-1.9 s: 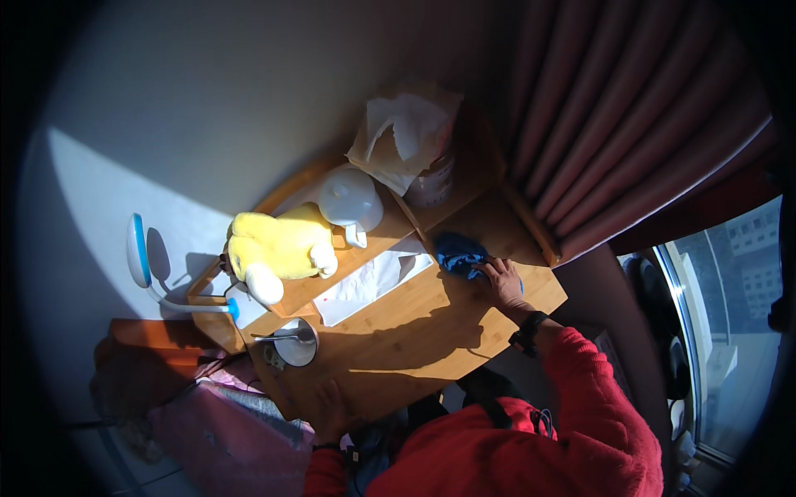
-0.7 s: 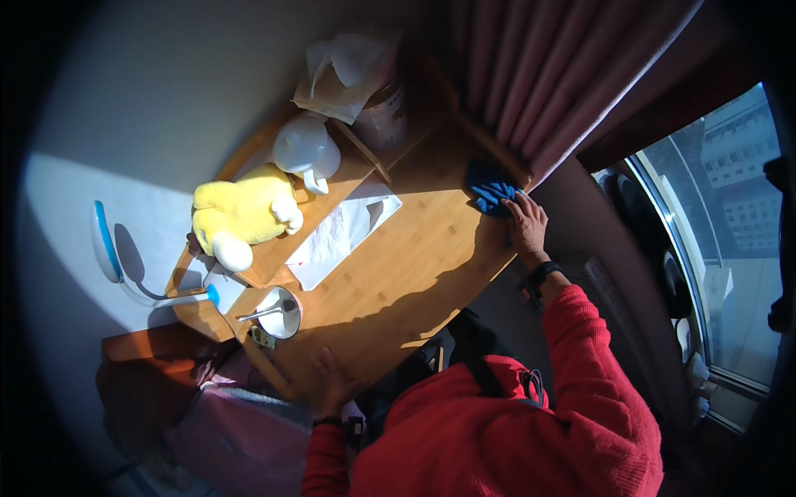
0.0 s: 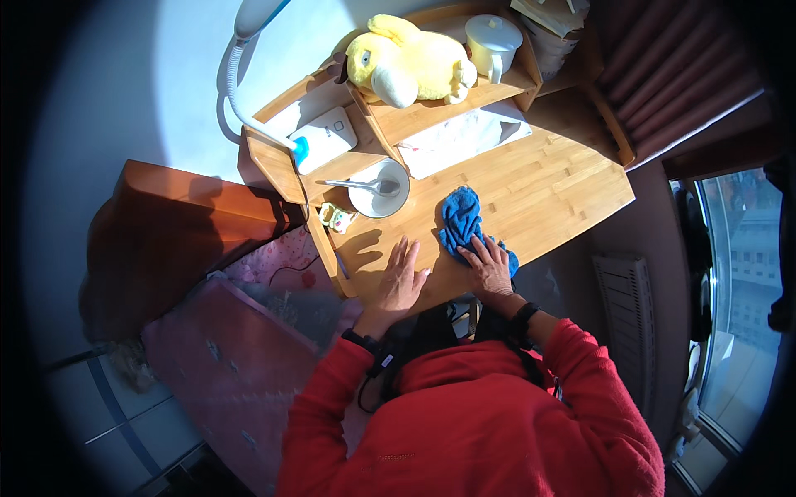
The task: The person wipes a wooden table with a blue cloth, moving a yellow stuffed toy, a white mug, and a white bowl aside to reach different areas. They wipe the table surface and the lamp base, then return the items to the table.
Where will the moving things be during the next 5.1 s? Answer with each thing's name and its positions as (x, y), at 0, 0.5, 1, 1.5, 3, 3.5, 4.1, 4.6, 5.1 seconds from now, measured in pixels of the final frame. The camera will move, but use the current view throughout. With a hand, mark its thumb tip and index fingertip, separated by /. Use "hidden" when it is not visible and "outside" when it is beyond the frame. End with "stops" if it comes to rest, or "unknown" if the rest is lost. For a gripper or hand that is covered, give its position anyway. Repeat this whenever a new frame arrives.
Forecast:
blue cloth: (468, 231) (420, 271) (403, 277) (452, 242) (453, 249) stops
white bowl with spoon: (378, 188) (378, 188) (378, 188) (378, 188) (326, 134) (358, 188) (363, 201) (407, 192) (477, 152)
left hand: (426, 272)/(415, 243) (433, 300)/(442, 277) (421, 307)/(434, 284) (459, 263)/(477, 241) (325, 150)/(334, 141) (347, 208)/(357, 194) (354, 220)/(360, 206) (395, 212)/(404, 198) (468, 175)/(470, 162)
right hand: (473, 269)/(463, 248) (526, 292)/(513, 285) (542, 320)/(534, 316) (511, 366)/(507, 361) (509, 361)/(503, 360) (511, 361)/(503, 359) (506, 365)/(501, 361) (505, 364)/(498, 361) (505, 372)/(500, 370)

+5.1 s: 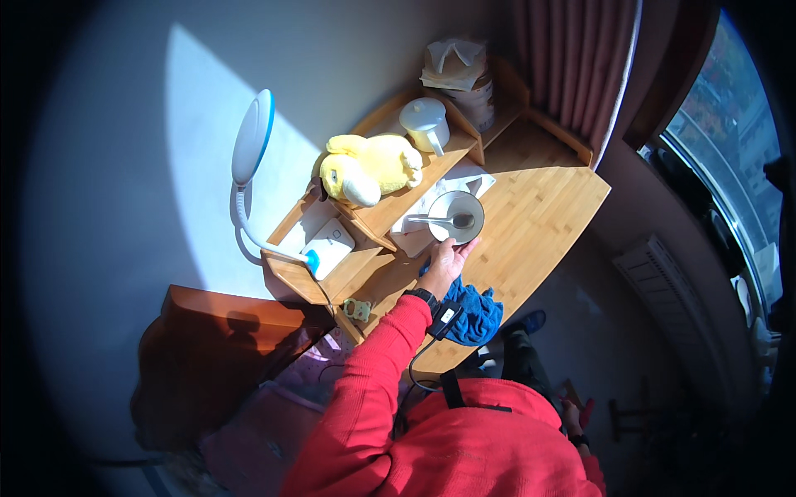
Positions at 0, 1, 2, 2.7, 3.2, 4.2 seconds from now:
blue cloth: (468, 311) (468, 311) (420, 294) (393, 284) (393, 284) (382, 281)
white bowl with spoon: (455, 217) (452, 195) hidden hidden hidden hidden
small green and white figurine: (357, 309) (357, 309) (357, 309) (353, 307) (390, 310) (427, 207)
left hand: (456, 240)/(455, 228) (433, 182)/(440, 179) (435, 304)/(433, 277) (377, 315)/(366, 297) (403, 325)/(396, 302) (409, 285)/(388, 264)
right hand: (561, 401)/(557, 402) (569, 396)/(562, 403) (571, 391)/(571, 393) (566, 384)/(565, 382) (565, 388)/(564, 384) (571, 394)/(571, 388)

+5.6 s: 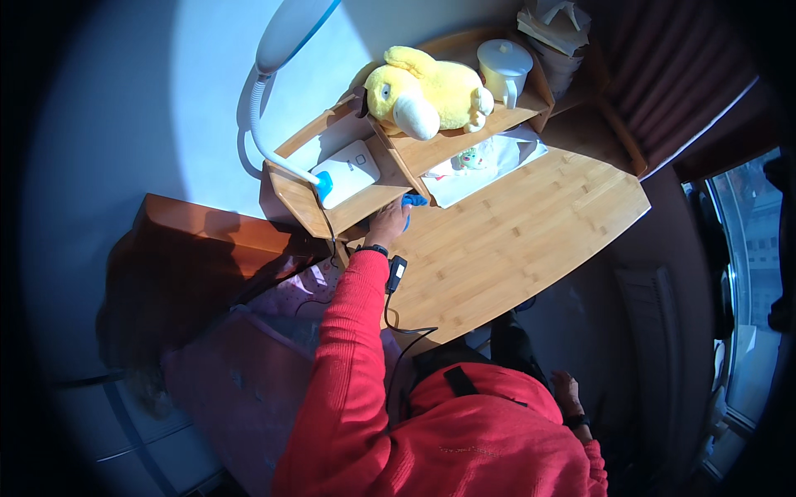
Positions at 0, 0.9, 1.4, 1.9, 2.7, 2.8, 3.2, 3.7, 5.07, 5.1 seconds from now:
blue cloth: (403, 209) (405, 299) (458, 265) (511, 240) (474, 264) (474, 264) (474, 264) (474, 264) (470, 250) (470, 249)
pink quilted blanket: (236, 398) (236, 398) (236, 398) (236, 398) (236, 398) (236, 398) (236, 398) (270, 409) hidden hidden
left hand: (409, 208)/(400, 189) (420, 349)/(442, 330) (464, 304)/(494, 295) (508, 274)/(535, 263) (425, 320)/(445, 316) (393, 346)/(403, 348) (411, 384)/(416, 374) (387, 352)/(388, 350) (375, 286)/(383, 266) (374, 286)/(382, 266)
right hand: (552, 377)/(552, 373) (546, 373)/(544, 371) (541, 376)/(537, 372) (538, 389)/(535, 387) (534, 404)/(535, 400) (560, 382)/(559, 378) (524, 291)/(517, 273) (508, 294)/(496, 272) (451, 293)/(455, 269) (450, 292)/(455, 268)

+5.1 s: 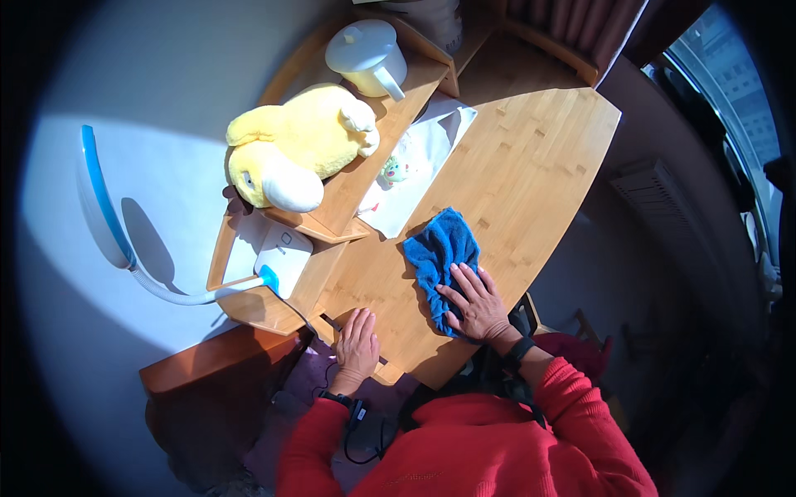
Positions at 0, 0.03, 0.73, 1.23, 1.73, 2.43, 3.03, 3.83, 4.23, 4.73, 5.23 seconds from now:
blue cloth: (444, 265) (443, 264) (449, 270) (451, 279) (424, 319) (455, 262) (455, 256) (443, 299) (460, 272) (491, 228) (512, 190)
left hand: (374, 337)/(372, 315) (373, 337)/(371, 316) (351, 332)/(352, 312) (359, 327)/(362, 308) (384, 317)/(382, 299) (388, 323)/(384, 308) (386, 324)/(382, 310) (446, 345)/(464, 295) (467, 312)/(490, 263) (518, 277)/(518, 214) (543, 225)/(538, 185)
right hand: (448, 314)/(440, 288) (447, 313)/(440, 287) (429, 305)/(431, 281) (434, 301)/(436, 280) (406, 351)/(420, 320) (450, 275)/(449, 251) (440, 277)/(452, 250) (512, 423)/(520, 414) (494, 439)/(501, 432) (491, 440)/(494, 438) (492, 442)/(495, 439)

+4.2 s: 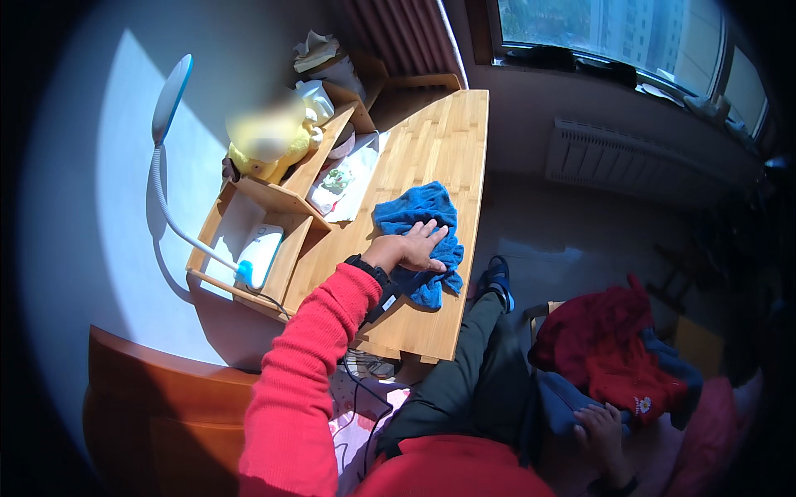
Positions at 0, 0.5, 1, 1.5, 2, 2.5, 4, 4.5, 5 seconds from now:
blue cloth: (420, 240) (432, 198) (438, 172) (438, 197) (439, 229) (439, 224) (440, 254) (448, 214) (438, 238)
left hand: (446, 275)/(445, 227) (473, 219)/(450, 184) (472, 178)/(456, 160) (472, 220)/(461, 195) (456, 243)/(455, 227) (405, 198)/(414, 195) (410, 226)/(412, 214) (401, 220)/(404, 206) (396, 217)/(401, 204)
right hand: (575, 433)/(578, 417) (571, 433)/(573, 426) (573, 433)/(574, 425) (573, 429)/(575, 423) (531, 380)/(532, 351) (415, 259)/(425, 227) (421, 281)/(422, 244) (425, 228)/(431, 201) (414, 281)/(422, 240)

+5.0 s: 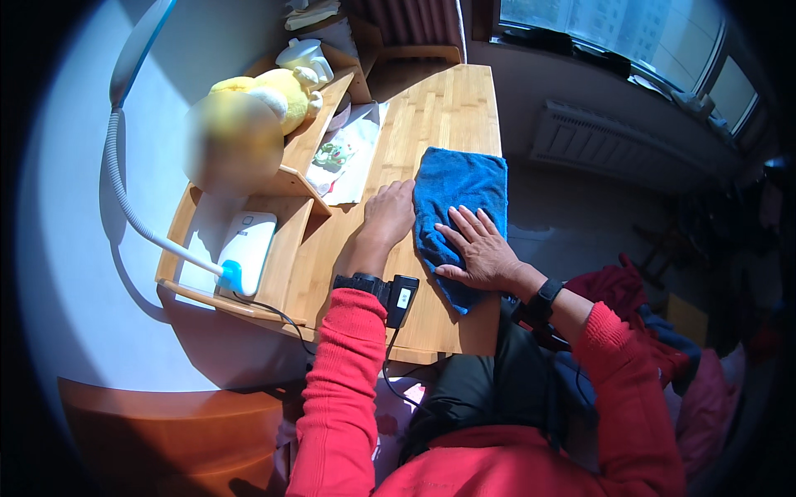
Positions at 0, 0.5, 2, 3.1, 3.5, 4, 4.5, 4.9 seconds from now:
blue cloth: (460, 221) (461, 232) (451, 203) (461, 279) (466, 270) (474, 181) (482, 173) (476, 265)
left hand: (407, 198)/(409, 183) (381, 162)/(363, 152) (384, 181)/(386, 168) (380, 188)/(381, 176) (384, 198)/(384, 188) (394, 204)/(397, 191) (396, 210)/(398, 196) (400, 211)/(401, 198)
right hand: (437, 271)/(439, 224) (438, 288)/(440, 242) (431, 237)/(424, 210) (447, 318)/(444, 290) (464, 296)/(465, 277) (474, 196)/(471, 179) (480, 192)/(476, 181) (472, 293)/(469, 273)

